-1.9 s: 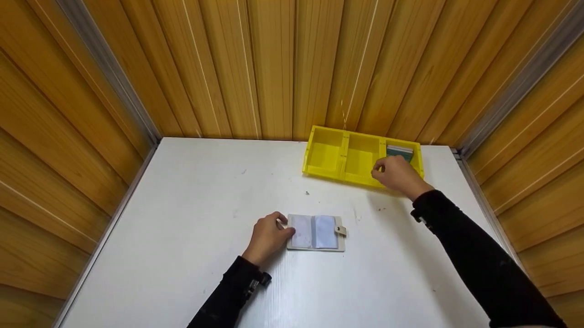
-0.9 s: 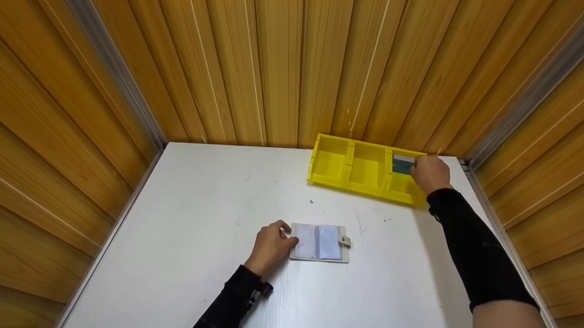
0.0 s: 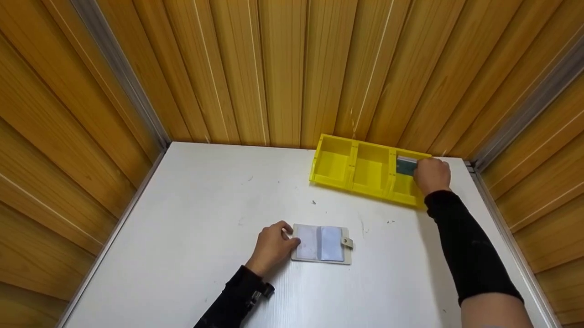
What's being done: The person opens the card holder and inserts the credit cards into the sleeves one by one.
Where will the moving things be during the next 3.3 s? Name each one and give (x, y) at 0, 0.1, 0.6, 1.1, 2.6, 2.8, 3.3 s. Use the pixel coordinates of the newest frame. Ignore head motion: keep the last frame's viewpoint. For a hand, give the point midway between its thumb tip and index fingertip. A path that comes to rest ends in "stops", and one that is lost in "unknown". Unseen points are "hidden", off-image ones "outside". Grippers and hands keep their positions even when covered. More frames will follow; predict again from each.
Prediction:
teal credit card: (408, 169) (408, 168) (407, 168) (409, 170) (410, 160) (411, 157) (387, 151)
right hand: (425, 172) (425, 174) (428, 172) (430, 171) (434, 170) (434, 168) (404, 161)

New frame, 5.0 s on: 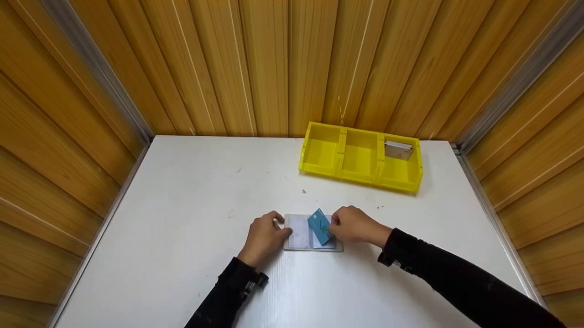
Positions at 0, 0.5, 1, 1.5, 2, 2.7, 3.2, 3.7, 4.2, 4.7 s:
teal credit card: (320, 227) (318, 227) (313, 228) (309, 229) (304, 229) (301, 230) stops
right hand: (340, 235) (338, 236) (331, 239) (324, 241) (319, 243) (318, 244) (315, 244) (314, 245) (317, 243) (327, 221)

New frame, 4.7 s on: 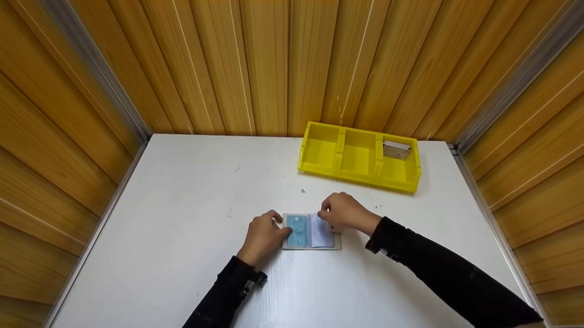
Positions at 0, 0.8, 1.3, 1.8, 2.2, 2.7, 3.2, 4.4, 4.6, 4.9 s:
right hand: (326, 220) (331, 221) (332, 221) (331, 221) (331, 221) (330, 220) (326, 217) (307, 215) (304, 215) (301, 218)

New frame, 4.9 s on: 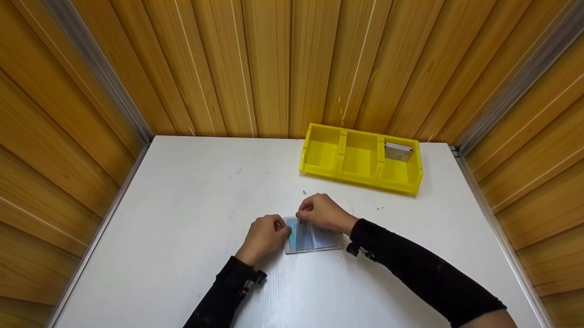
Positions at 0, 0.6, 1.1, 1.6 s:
right hand: (303, 220) (303, 222) (306, 223) (316, 212)

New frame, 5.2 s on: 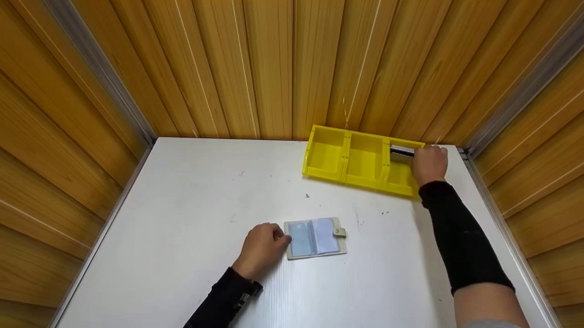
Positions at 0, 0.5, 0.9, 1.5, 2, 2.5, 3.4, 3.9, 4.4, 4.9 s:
white credit card with pink floral print: (402, 158) (402, 156) (402, 155) (400, 144) (370, 146) (341, 172) (322, 225) (323, 228) (320, 231) (316, 232)
right hand: (425, 160) (421, 161) (417, 165) (411, 158) (387, 160) (357, 184) (341, 231) (343, 236) (339, 241) (334, 243)

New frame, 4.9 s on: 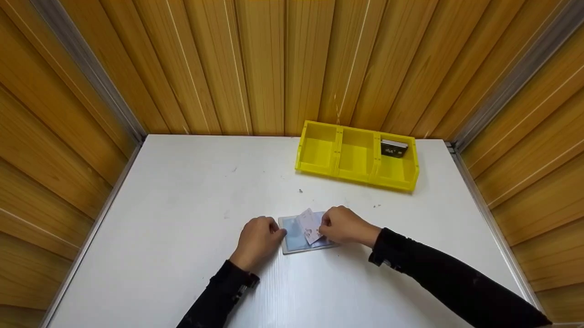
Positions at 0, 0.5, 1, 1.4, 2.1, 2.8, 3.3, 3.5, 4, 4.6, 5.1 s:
white credit card with pink floral print: (310, 226) (305, 228) (301, 230) stops
right hand: (328, 236) (326, 239) (321, 242) (318, 243) (313, 245) (310, 246) (322, 230) (329, 225) (335, 232) (347, 232) (366, 223)

